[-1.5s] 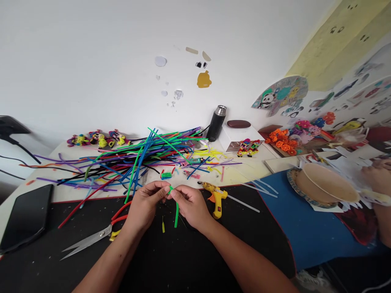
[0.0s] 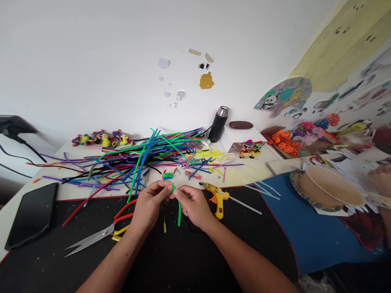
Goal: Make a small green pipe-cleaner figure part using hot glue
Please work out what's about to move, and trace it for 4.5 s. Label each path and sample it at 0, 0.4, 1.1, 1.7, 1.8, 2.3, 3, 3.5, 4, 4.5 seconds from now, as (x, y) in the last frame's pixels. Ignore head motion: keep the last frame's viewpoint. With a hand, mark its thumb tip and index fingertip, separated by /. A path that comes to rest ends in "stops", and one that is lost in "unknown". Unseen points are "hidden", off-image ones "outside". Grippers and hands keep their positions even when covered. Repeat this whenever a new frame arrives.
green pipe-cleaner spiral with tail: (173, 189) (174, 188) (176, 191) (176, 191) (176, 191) (176, 192) (179, 189) (190, 186) (190, 187) (186, 191)
left hand: (174, 186)/(172, 186) (175, 188)/(172, 186) (177, 191)/(177, 188) (179, 193)/(177, 192) (179, 192)/(176, 192) (179, 190)/(176, 192) (157, 175)/(156, 170) (169, 180)/(172, 175) (174, 177)/(176, 175) (164, 181)/(166, 180)
right hand: (175, 189)/(171, 199) (176, 188)/(177, 194) (177, 191)/(179, 197) (177, 190)/(178, 198) (177, 191)/(178, 198) (177, 193)/(176, 197) (182, 188)/(183, 193) (191, 186)/(193, 192) (192, 186)/(193, 192) (187, 190)/(190, 196)

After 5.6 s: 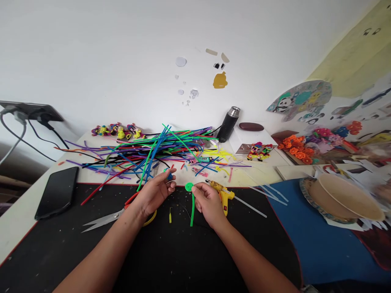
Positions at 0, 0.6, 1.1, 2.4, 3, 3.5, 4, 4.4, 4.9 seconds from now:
small green and blue pipe-cleaner piece: (169, 175) (168, 172) (173, 173) (175, 175) stops
left hand: (171, 170)/(175, 170) (168, 171)/(172, 169) (175, 177)/(173, 173) (174, 174)/(175, 173) (174, 176)/(173, 172) (174, 177)/(173, 172) (176, 176)/(177, 171) (174, 173)/(175, 172) (175, 172)/(175, 172)

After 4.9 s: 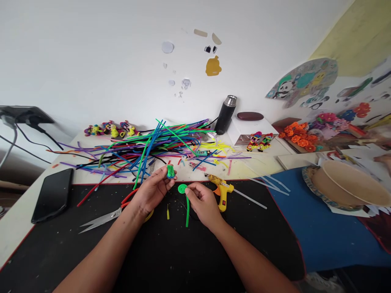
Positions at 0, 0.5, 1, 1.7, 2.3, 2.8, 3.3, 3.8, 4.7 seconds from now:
green pipe-cleaner spiral with tail: (183, 189) (182, 189) (182, 189) (182, 189) (185, 184) (184, 181) (181, 187) (180, 187) (195, 201)
small green and blue pipe-cleaner piece: (170, 172) (171, 173) (172, 175) (176, 177) (181, 179) (179, 181) (169, 169) (169, 169) (214, 206)
left hand: (170, 168)/(170, 168) (171, 171)/(173, 166) (174, 174)/(175, 168) (178, 177)/(178, 168) (185, 185)/(185, 175) (186, 188)/(186, 176) (174, 173)/(172, 164) (174, 172)/(172, 166) (214, 211)/(217, 207)
right hand: (185, 189)/(186, 194) (185, 189)/(185, 194) (185, 189)/(186, 194) (185, 189)/(184, 194) (188, 183)/(189, 189) (186, 180)/(188, 186) (183, 186)/(186, 191) (184, 185)/(185, 184) (221, 192)/(226, 203)

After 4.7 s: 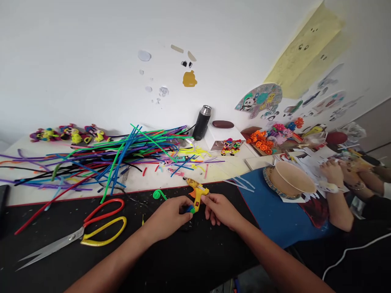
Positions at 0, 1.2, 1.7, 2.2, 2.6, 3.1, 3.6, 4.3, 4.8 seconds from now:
small green and blue pipe-cleaner piece: (191, 210) (173, 184) (178, 175) (181, 180) (183, 176) (183, 175) (184, 175) (184, 175) (188, 165)
yellow hot glue gun: (199, 192) (206, 187) (207, 187) (207, 186) (208, 186) (209, 186) (209, 186) (209, 186) (212, 187)
left hand: (192, 214)/(194, 210) (178, 184)/(175, 181) (184, 174)/(180, 173) (190, 174)/(184, 175) (193, 177)/(188, 174) (193, 175)/(186, 175) (194, 176)/(188, 177) (195, 177)/(187, 177) (201, 168)/(194, 169)
right hand: (198, 195)/(203, 206) (208, 188)/(203, 199) (210, 189)/(204, 199) (210, 189)/(204, 200) (210, 189)/(204, 200) (212, 189)/(204, 200) (211, 189)/(204, 199) (212, 189)/(205, 200) (215, 190)/(207, 201)

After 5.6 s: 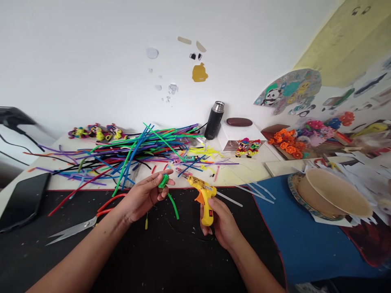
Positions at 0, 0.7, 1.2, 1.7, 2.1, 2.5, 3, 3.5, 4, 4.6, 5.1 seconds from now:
small green and blue pipe-cleaner piece: (164, 181) (152, 180) (150, 178) (148, 180) (152, 182) (155, 183) stops
yellow hot glue gun: (205, 192) (183, 156) (176, 168) (176, 173) (180, 182) (186, 186) stops
left hand: (165, 175)/(172, 171) (157, 182)/(161, 172) (153, 180)/(158, 172) (155, 183)/(156, 177) (159, 184)/(161, 184) (160, 186)/(164, 179) stops
right hand: (208, 197)/(202, 207) (188, 160)/(177, 169) (178, 174)/(172, 181) (175, 178)/(176, 200) (176, 187)/(170, 192) (178, 190)/(177, 201) (178, 192)/(187, 211) (174, 194)/(189, 216) (174, 194)/(188, 215) (177, 193)/(190, 215) (176, 191)/(189, 212)

